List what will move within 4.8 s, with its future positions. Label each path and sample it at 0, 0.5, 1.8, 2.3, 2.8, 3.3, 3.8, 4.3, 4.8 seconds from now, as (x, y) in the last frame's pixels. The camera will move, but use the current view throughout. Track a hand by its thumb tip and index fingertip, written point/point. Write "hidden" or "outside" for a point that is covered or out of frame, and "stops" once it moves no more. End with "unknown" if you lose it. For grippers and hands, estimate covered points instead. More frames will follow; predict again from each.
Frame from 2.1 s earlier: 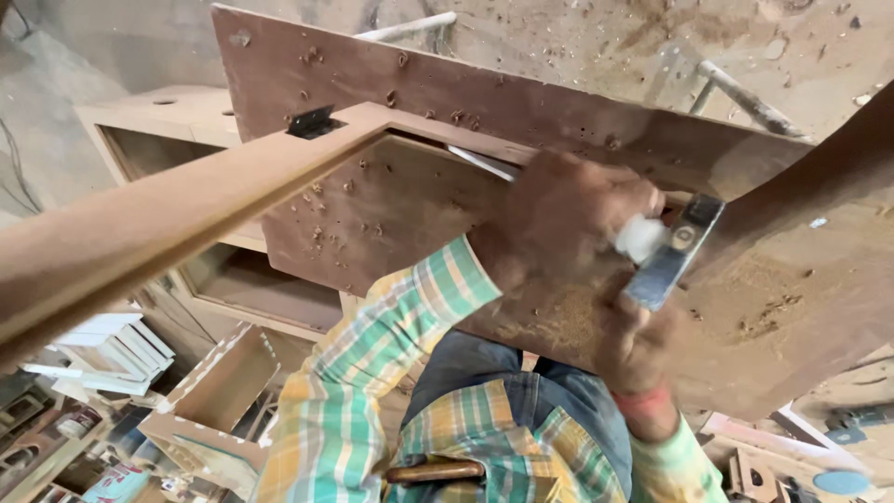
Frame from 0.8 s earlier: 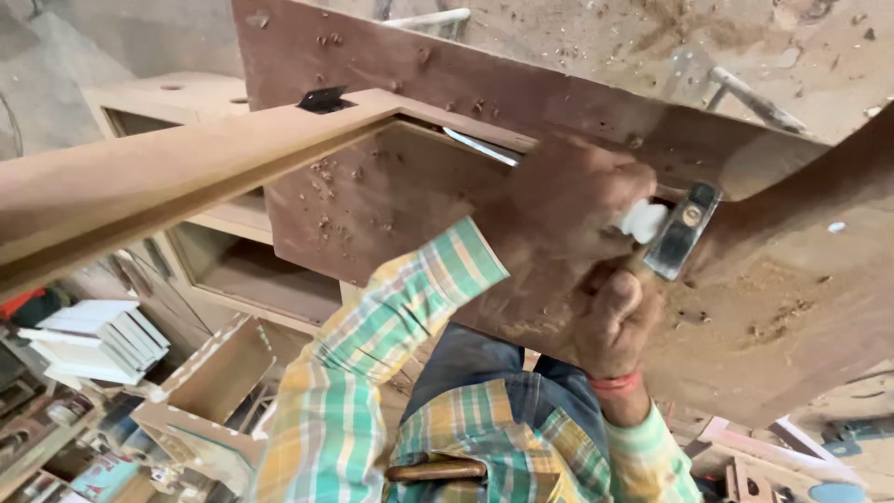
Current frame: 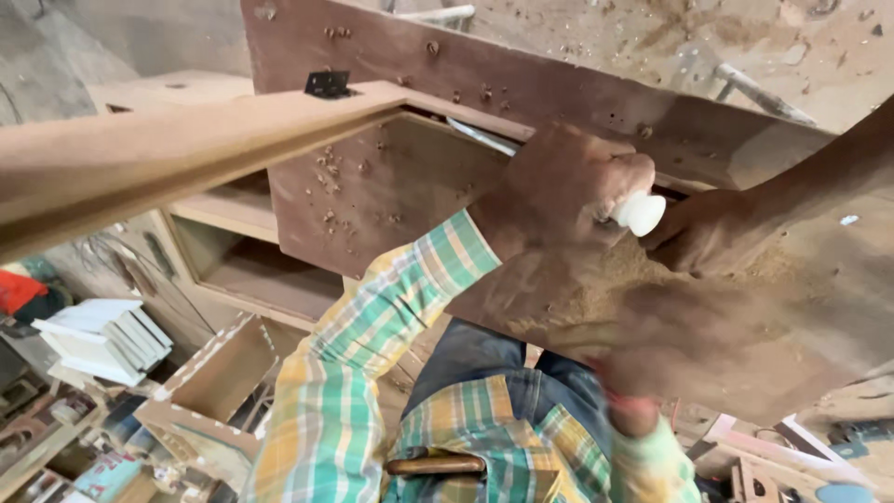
chisel with white handle: (556, 168) (531, 156) (543, 171) (548, 166) (544, 169) (526, 157) (518, 152) (521, 179) (518, 279)
hammer with wooden handle: (698, 342) (633, 235) (681, 239) (752, 313) (763, 342) (629, 245) (705, 269) (691, 297) (569, 282)
left hand: (631, 227)/(630, 186) (614, 209)/(613, 179) (621, 223)/(632, 183) (621, 218)/(629, 185) (613, 215)/(614, 188) (604, 210)/(608, 182) (592, 199)/(598, 170) (612, 222)/(605, 217) (616, 332)/(590, 307)
right hand: (701, 319)/(679, 298) (697, 306)/(655, 287) (683, 282)/(665, 263) (728, 307)/(700, 268) (740, 306)/(690, 308) (634, 262)/(612, 280) (660, 268)/(619, 286) (672, 301)/(636, 307) (551, 327)/(569, 295)

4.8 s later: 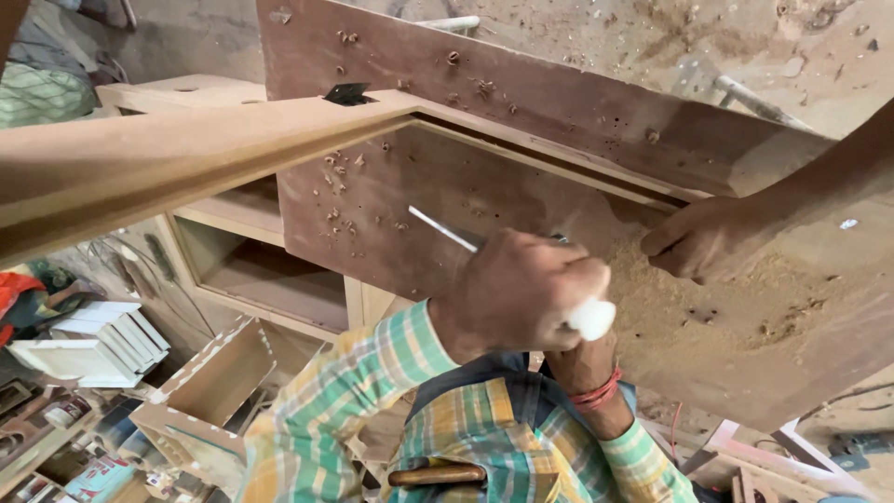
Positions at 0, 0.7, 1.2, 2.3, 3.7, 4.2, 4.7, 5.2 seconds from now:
chisel with white handle: (508, 268) (384, 203) (415, 192) (515, 201) (760, 382) stops
hammer with wooden handle: (562, 279) (557, 284) (556, 282) (561, 282) (807, 386) (794, 379) (781, 372) (781, 372)
left hand: (601, 319)/(576, 295) (433, 252)/(432, 185) (477, 162)/(450, 182) (621, 211)/(552, 238) outside/(708, 476) outside outside outside/(420, 498)
right hand: (543, 323)/(561, 291) (543, 286)/(570, 294) (545, 286)/(571, 298) (551, 320)/(580, 314) (699, 476)/(768, 473) (530, 480)/(545, 473) outside outside

